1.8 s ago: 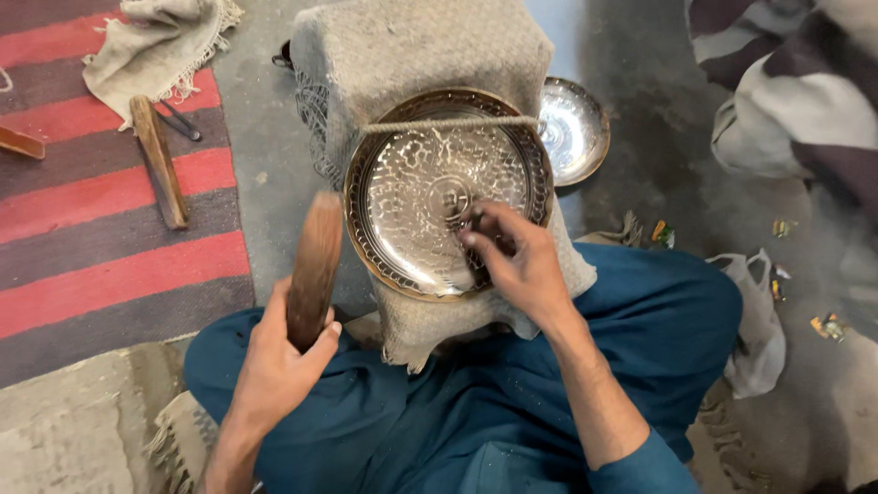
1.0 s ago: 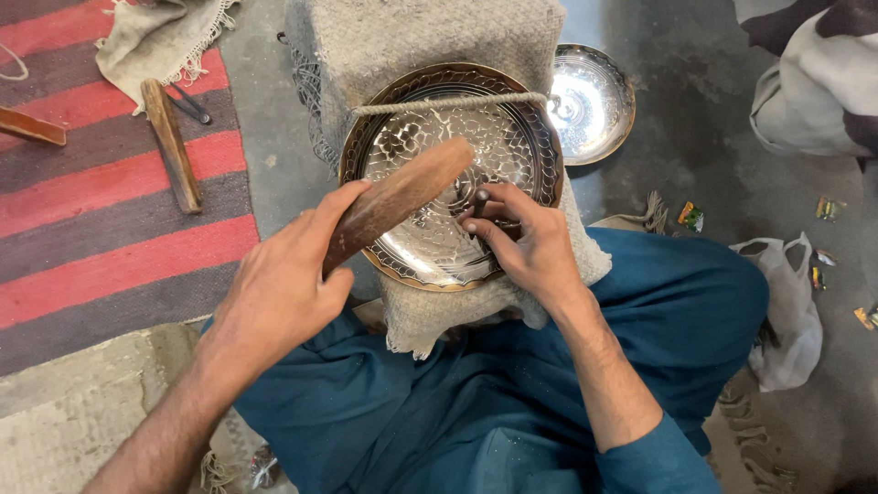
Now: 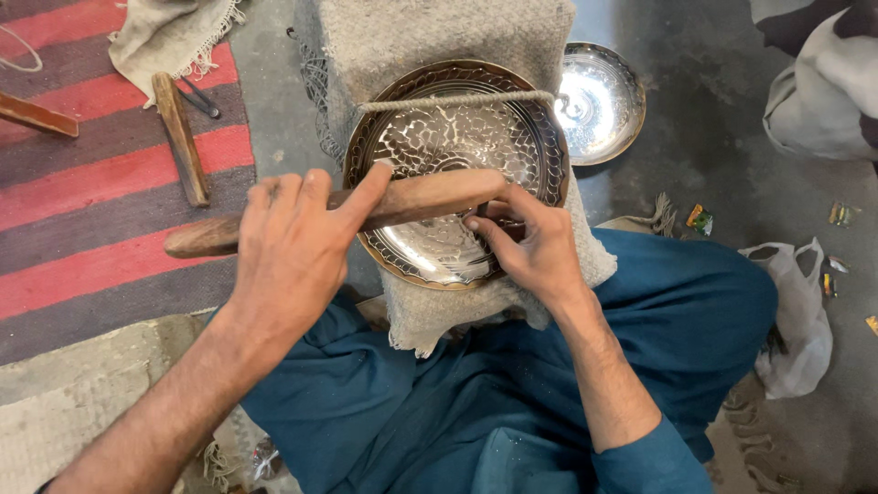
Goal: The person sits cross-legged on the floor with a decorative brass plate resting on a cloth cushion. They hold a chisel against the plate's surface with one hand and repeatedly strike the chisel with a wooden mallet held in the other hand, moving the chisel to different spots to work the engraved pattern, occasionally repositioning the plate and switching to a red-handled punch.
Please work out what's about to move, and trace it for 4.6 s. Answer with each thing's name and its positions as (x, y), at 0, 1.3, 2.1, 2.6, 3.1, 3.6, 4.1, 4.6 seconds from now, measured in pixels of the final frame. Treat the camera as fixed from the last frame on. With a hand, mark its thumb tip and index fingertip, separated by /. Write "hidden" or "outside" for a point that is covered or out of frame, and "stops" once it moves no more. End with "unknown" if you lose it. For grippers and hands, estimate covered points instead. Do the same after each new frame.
wooden mallet stick: (336, 214) (361, 199) (359, 204) (351, 204) (362, 237) (359, 217) (350, 223) (359, 214)
small dark metal chisel: (480, 211) (480, 207) (481, 201) (492, 192) (479, 207) stops
left hand: (341, 227)/(380, 157) (337, 225)/(372, 149) (337, 221)/(385, 145) (339, 243)/(352, 155) (356, 275)/(359, 189) (357, 257)/(363, 162) (342, 242)/(372, 166) (340, 242)/(369, 171)

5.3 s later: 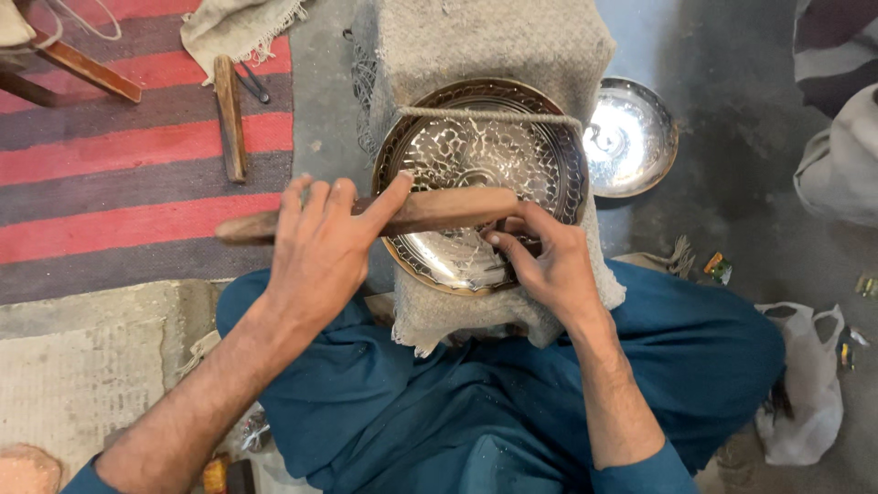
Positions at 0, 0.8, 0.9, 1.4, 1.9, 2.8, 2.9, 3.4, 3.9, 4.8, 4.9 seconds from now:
wooden mallet stick: (368, 217) (388, 217) (389, 219) (391, 228) (384, 223) (384, 233) (385, 231) (382, 203) (371, 224) (385, 210) (369, 224)
left hand: (363, 229)/(400, 166) (375, 247)/(397, 170) (377, 250)/(400, 173) (380, 259)/(402, 181) (376, 251)/(392, 169) (383, 259)/(401, 179) (384, 259)/(405, 178) (390, 232)/(400, 142) (374, 231)/(413, 164) (376, 238)/(398, 161) (371, 234)/(404, 164)
right hand: (492, 237)/(497, 210) (495, 234)/(497, 206) (495, 235)/(497, 206) (498, 233)/(498, 198) (498, 232)/(500, 198) (504, 233)/(510, 203) stops

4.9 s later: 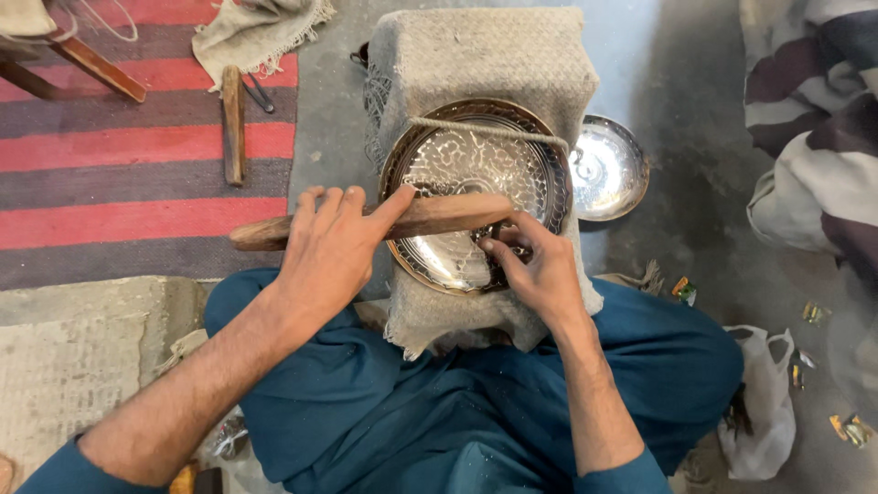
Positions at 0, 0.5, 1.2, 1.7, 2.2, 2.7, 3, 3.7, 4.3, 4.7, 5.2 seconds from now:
wooden mallet stick: (373, 222) (387, 213) (390, 229) (393, 214) (384, 185) (355, 387) (378, 454) stops
small dark metal chisel: (495, 232) (495, 227) (493, 223) (493, 225) (490, 223) (621, 208) (616, 188) (592, 155) (631, 185) (537, 215) (480, 217)
left hand: (368, 237)/(406, 173) (366, 237)/(400, 168) (378, 259)/(404, 189) (377, 248)/(403, 172) (375, 223)/(392, 143) (344, 414)/(375, 364) (358, 397)/(369, 375) (385, 208)/(379, 171) (419, 256)/(340, 208) (357, 321)/(349, 334) (380, 467)/(378, 429)
right hand: (488, 245)/(498, 213) (489, 244)/(496, 212) (489, 241)/(492, 213) (487, 242)/(489, 210) (485, 244)/(495, 213) (609, 211)/(618, 199) (603, 188)/(598, 177) (576, 156)/(567, 150) (624, 204)/(621, 190) (527, 232)/(526, 205) (472, 238)/(471, 218)

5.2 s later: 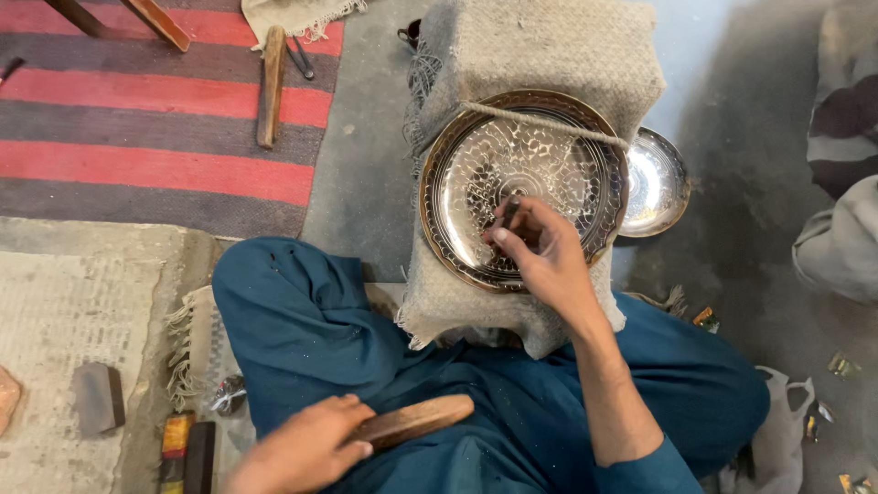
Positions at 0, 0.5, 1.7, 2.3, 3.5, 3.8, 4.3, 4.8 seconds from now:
wooden mallet stick: (364, 435) (345, 284) (372, 213) (369, 209) (370, 206) (390, 200) (376, 186) (347, 209)
small dark metal chisel: (508, 214) (494, 224) (493, 226) (493, 228) (490, 226) (494, 222) (491, 219) (503, 213)
left hand: (370, 448)/(373, 410) (367, 322)/(361, 281) (362, 231)/(406, 169) (361, 217)/(406, 169) (358, 216)/(403, 166) (372, 234)/(405, 159) (365, 218)/(387, 138) (339, 219)/(383, 167)

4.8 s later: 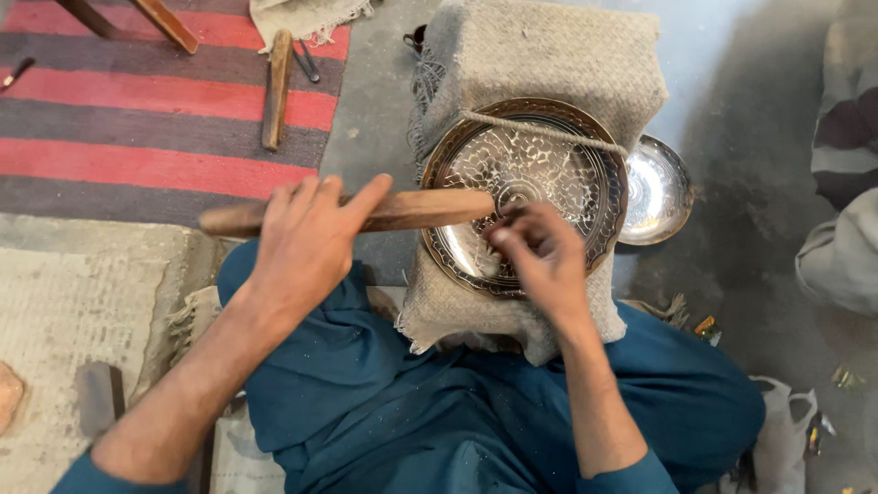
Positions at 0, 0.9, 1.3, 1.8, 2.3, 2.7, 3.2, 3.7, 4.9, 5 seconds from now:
wooden mallet stick: (348, 214) (372, 437) (372, 437) (372, 437) (373, 454) (343, 430) (331, 245) (426, 180) (435, 153) (441, 151)
small dark metal chisel: (505, 220) (659, 253) (611, 273) (649, 235) (689, 269) (597, 227) (555, 219) (541, 218) (531, 220) (531, 218)
left hand: (341, 222)/(386, 172) (383, 259)/(385, 242) (420, 173)/(421, 166) (421, 222)/(414, 222) (346, 452)/(355, 430) (319, 439)/(339, 426) (352, 292)/(348, 243) (391, 213)/(443, 139) (409, 164)/(485, 126) (409, 166)/(484, 124)
right hand: (506, 233)/(509, 209) (643, 226)/(628, 247) (594, 251)/(595, 266) (638, 204)/(626, 234) (680, 270)/(682, 259) (577, 230)/(595, 215) (538, 224)/(553, 210) (527, 227)/(547, 205) (517, 222)/(538, 207) (518, 221)/(538, 204)

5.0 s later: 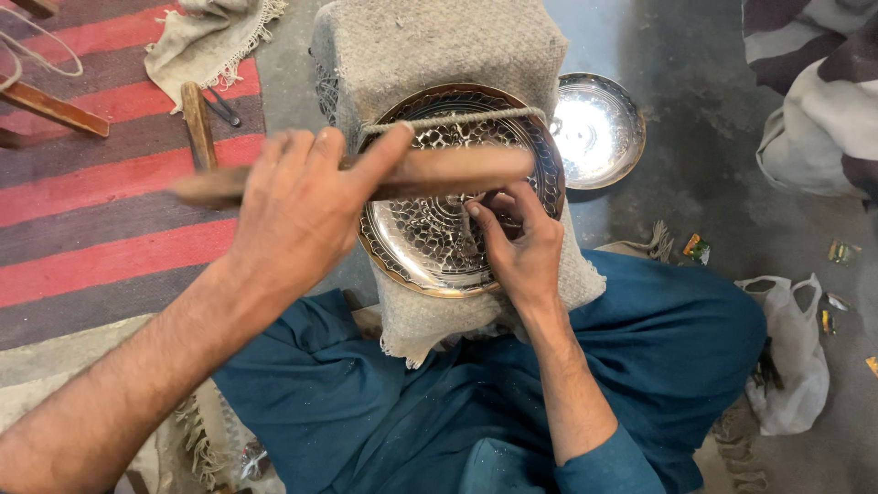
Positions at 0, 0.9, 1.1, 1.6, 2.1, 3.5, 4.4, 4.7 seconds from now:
wooden mallet stick: (353, 177) (338, 173) (335, 171) (370, 171) (337, 165) (380, 171) (349, 175) (371, 166)
left hand: (344, 189)/(401, 125) (336, 176)/(397, 128) (335, 173)/(395, 125) (347, 199)/(395, 120) (340, 168)/(404, 116) (348, 208)/(393, 125) (336, 179)/(389, 131) (337, 190)/(379, 123)

